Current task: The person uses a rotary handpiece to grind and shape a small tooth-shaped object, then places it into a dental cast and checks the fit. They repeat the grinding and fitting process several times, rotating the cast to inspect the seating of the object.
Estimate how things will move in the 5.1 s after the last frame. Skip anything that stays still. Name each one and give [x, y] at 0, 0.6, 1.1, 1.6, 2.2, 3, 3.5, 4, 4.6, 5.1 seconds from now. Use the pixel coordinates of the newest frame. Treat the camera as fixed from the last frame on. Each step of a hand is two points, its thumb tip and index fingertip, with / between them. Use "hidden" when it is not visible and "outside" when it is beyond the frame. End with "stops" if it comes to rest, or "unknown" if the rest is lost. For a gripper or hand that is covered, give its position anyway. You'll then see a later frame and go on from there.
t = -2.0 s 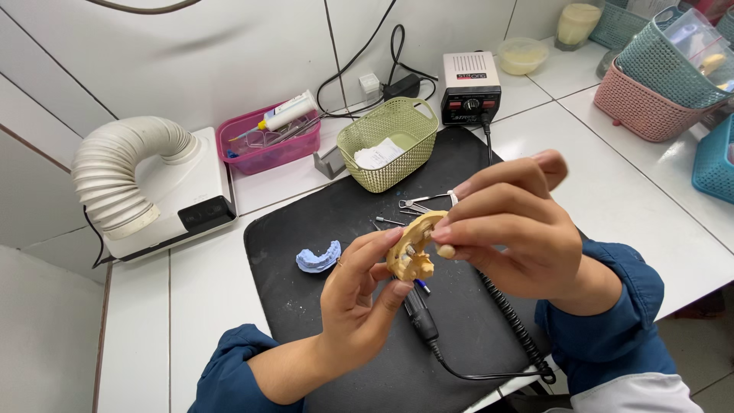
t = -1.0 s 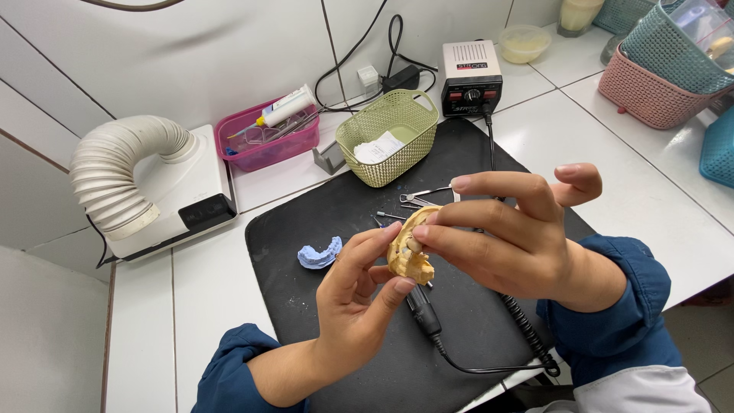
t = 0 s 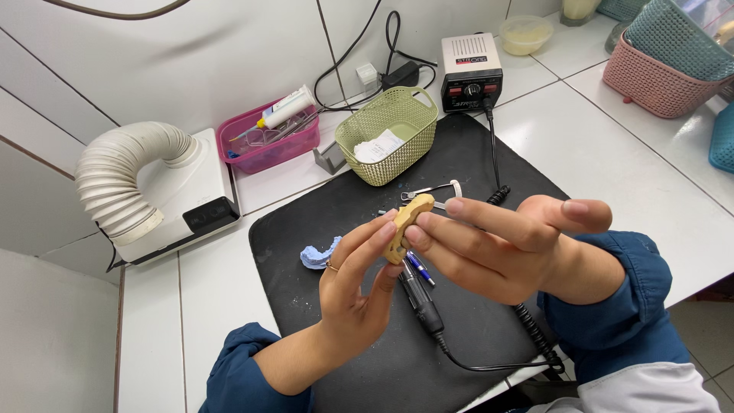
yellow dental cast: [406, 227] [413, 247] [404, 238] [408, 244] [406, 253] [389, 255] [367, 280] [364, 282] [358, 281] [356, 282]
small tooth-shaped dental piece: hidden hidden [405, 250] [411, 261] [401, 254] [394, 247] [373, 268] [372, 269] [362, 269] [356, 265]
blue articulating paper strip: hidden [405, 230] [405, 230] [405, 230] [405, 230] [405, 230] [405, 230] [390, 237] stops
left hand: [401, 263]/[390, 228] [396, 273]/[388, 249] [397, 275]/[386, 229] [405, 280]/[393, 249] [395, 264]/[398, 243] [383, 249]/[386, 232] [360, 273]/[370, 268] [358, 270]/[368, 259] [347, 267]/[346, 265] [358, 269]/[346, 272]
right hand: [438, 332]/[442, 193] [467, 354]/[461, 211] [470, 325]/[435, 200] [477, 332]/[436, 212] [438, 258]/[424, 257] [430, 203]/[420, 211] [408, 235]/[404, 236] [408, 240]/[424, 241] [413, 225]/[407, 225] [414, 226]/[400, 227]

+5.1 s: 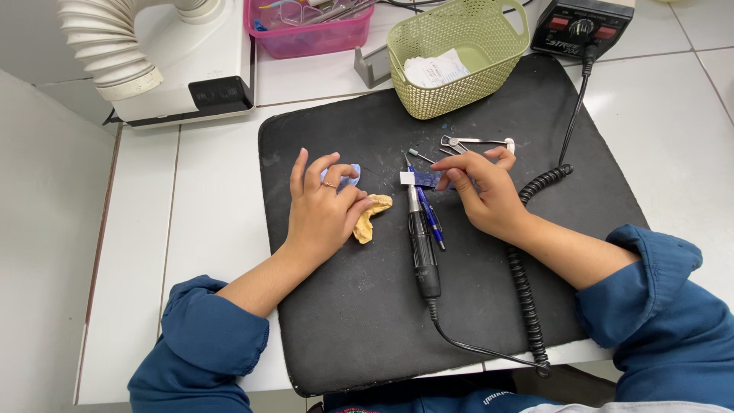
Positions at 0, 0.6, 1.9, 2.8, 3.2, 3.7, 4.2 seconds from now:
yellow dental cast: [369, 215] [369, 215] [375, 232] [381, 213] stops
small tooth-shaped dental piece: [377, 200] [377, 200] [383, 215] [386, 215] [385, 226] [383, 223] [386, 219]
black rotary handpiece: [422, 247] [422, 247] [422, 247] [422, 247] [422, 247] [426, 256] [444, 254]
left hand: [373, 202]/[360, 200] [358, 187]/[350, 192] [383, 215]/[373, 212] [371, 225]/[392, 213] [379, 234]/[393, 213] [381, 234]/[378, 220] [380, 228]/[375, 215]
right hand: [452, 174]/[436, 170] [447, 179]/[433, 177] [413, 246]/[393, 220] [427, 223]/[403, 215] [425, 222]/[404, 214] [429, 230]/[409, 219] [434, 217]/[446, 220]

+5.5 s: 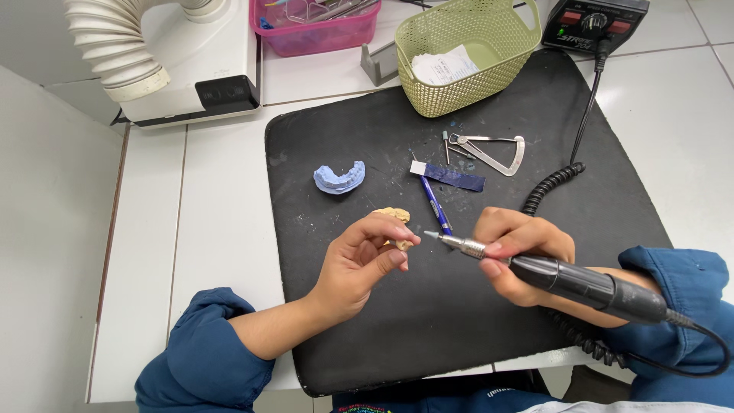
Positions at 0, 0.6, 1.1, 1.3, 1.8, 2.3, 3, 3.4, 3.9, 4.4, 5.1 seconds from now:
black rotary handpiece: [556, 278] [534, 312] [528, 311] [528, 309] [528, 310] [528, 308] [527, 310] [526, 314] stops
right hand: [483, 263]/[494, 247] [467, 295]/[460, 271] [459, 289]/[452, 265] [462, 289]/[455, 262] [461, 289]/[455, 266] [462, 289]/[456, 266] [460, 289]/[456, 266] [456, 291]/[452, 268] [453, 288]/[449, 267] [456, 292]/[452, 269] [454, 296]/[451, 273]

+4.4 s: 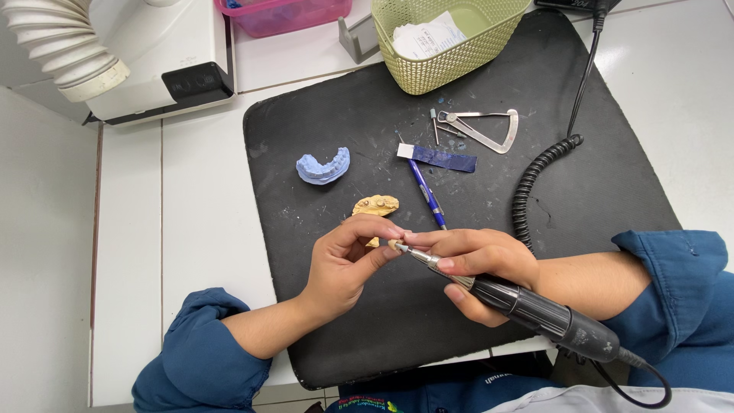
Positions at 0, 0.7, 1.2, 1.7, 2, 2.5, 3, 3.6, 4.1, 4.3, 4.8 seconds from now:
black rotary handpiece: [520, 306] [518, 307] [519, 308] [517, 309] [515, 310] [514, 310] [529, 292] [561, 292] [532, 303] stops
right hand: [449, 284]/[443, 262] [447, 288]/[441, 266] [448, 286]/[441, 264] [445, 284]/[441, 263] [444, 285]/[441, 263] [445, 287]/[442, 265] [466, 279]/[455, 255] [461, 283]/[463, 267] [454, 280]/[451, 264] [448, 279]/[445, 263] [444, 278]/[445, 263]

